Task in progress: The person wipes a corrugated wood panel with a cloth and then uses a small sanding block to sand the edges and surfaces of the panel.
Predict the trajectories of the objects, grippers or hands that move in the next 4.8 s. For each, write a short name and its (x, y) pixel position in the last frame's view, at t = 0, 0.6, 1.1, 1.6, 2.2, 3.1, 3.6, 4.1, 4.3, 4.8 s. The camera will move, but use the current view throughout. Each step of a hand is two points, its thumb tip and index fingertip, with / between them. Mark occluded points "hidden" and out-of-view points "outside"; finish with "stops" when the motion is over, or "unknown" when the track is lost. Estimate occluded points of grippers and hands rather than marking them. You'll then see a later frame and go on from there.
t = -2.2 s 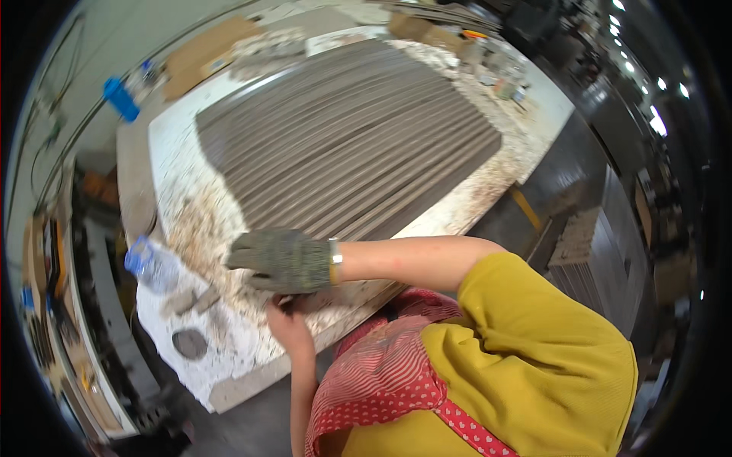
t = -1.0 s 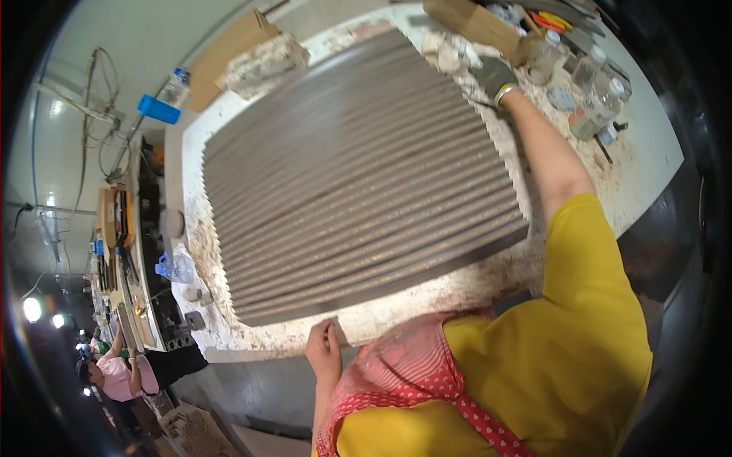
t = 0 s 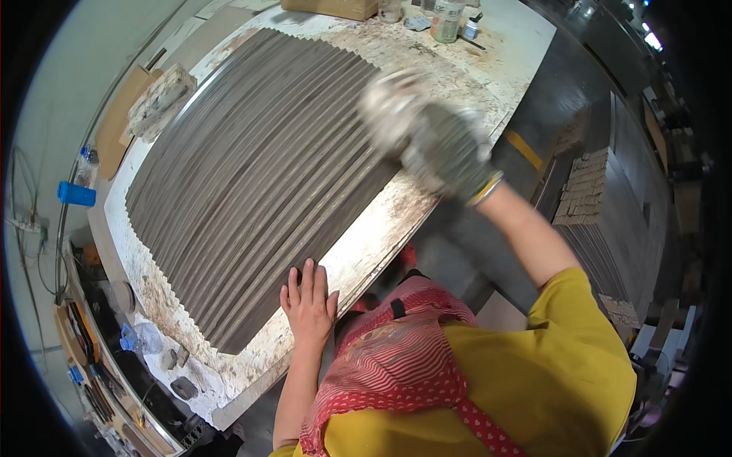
stained white cloth: (403, 114) (364, 144) (397, 154) (305, 217) (252, 288) (242, 297) (266, 268) (222, 323) (210, 353) (204, 356)
left hand: (334, 294)/(318, 269) (330, 299)/(314, 273) (343, 291)/(314, 261) (344, 229)/(293, 197) (285, 292)/(261, 274) (265, 305)/(242, 291) (280, 265)/(265, 256) (222, 330)/(214, 323) (199, 357)/(188, 351) (196, 362)/(185, 356)
right hand: (425, 151)/(385, 136) (379, 185)/(354, 167) (429, 129)/(400, 135) (388, 159)/(358, 121) (385, 181)/(345, 133) (388, 173)/(349, 127) stops

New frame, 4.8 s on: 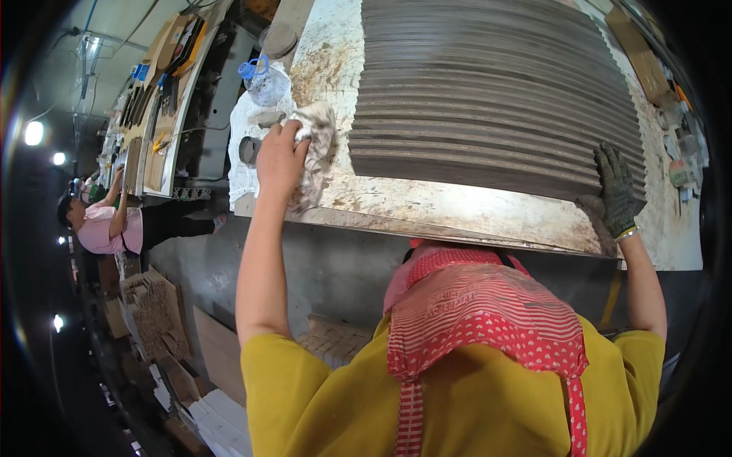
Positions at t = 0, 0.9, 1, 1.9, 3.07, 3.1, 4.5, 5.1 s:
stained white cloth: (311, 146) (442, 126) (391, 122) (455, 113) (372, 134) (369, 135) (330, 94) (571, 124)
left hand: (304, 144)/(300, 129) (456, 140)/(454, 121) (391, 132)/(391, 120) (460, 129)/(456, 116) (353, 138)/(354, 129) (361, 142)/(363, 134) (315, 77)/(306, 76) (422, 178)/(410, 119)
right hand: (582, 199)/(599, 149) (580, 202)/(598, 151) (578, 201)/(597, 151) (578, 203)/(596, 152) (580, 203)/(597, 151) (580, 203)/(597, 151) (579, 203)/(596, 153) (584, 114)/(550, 90)

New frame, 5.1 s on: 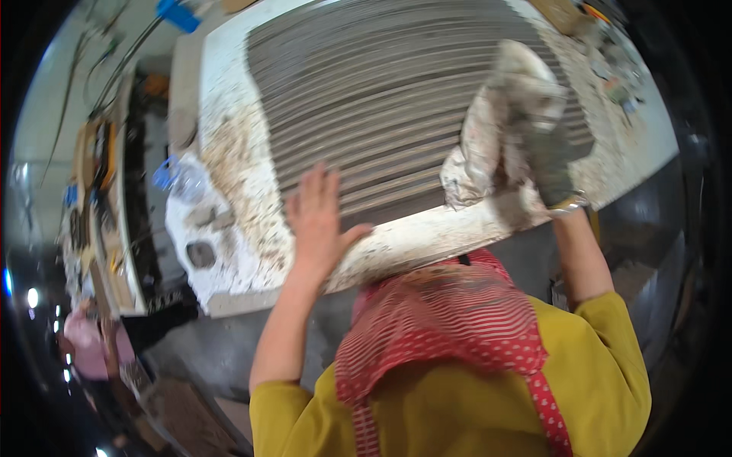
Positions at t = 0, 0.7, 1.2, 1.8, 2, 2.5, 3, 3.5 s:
stained white cloth: (501, 126) (555, 94) (549, 114) (595, 125) (545, 93) (512, 59) (579, 72) (369, 83)
left hand: (367, 222)/(333, 171) (351, 234)/(317, 174) (350, 235)/(313, 178) (350, 236)/(311, 174) (374, 232)/(348, 165) (391, 228)/(370, 163) (355, 190)/(325, 137) (243, 130)/(267, 125)
right hand: (513, 111)/(467, 94) (542, 99)/(542, 79) (528, 151)/(524, 139) (597, 129)/(595, 109) (531, 105)/(521, 81) (507, 75)/(502, 57) (589, 62)/(590, 55) (339, 114)/(331, 109)

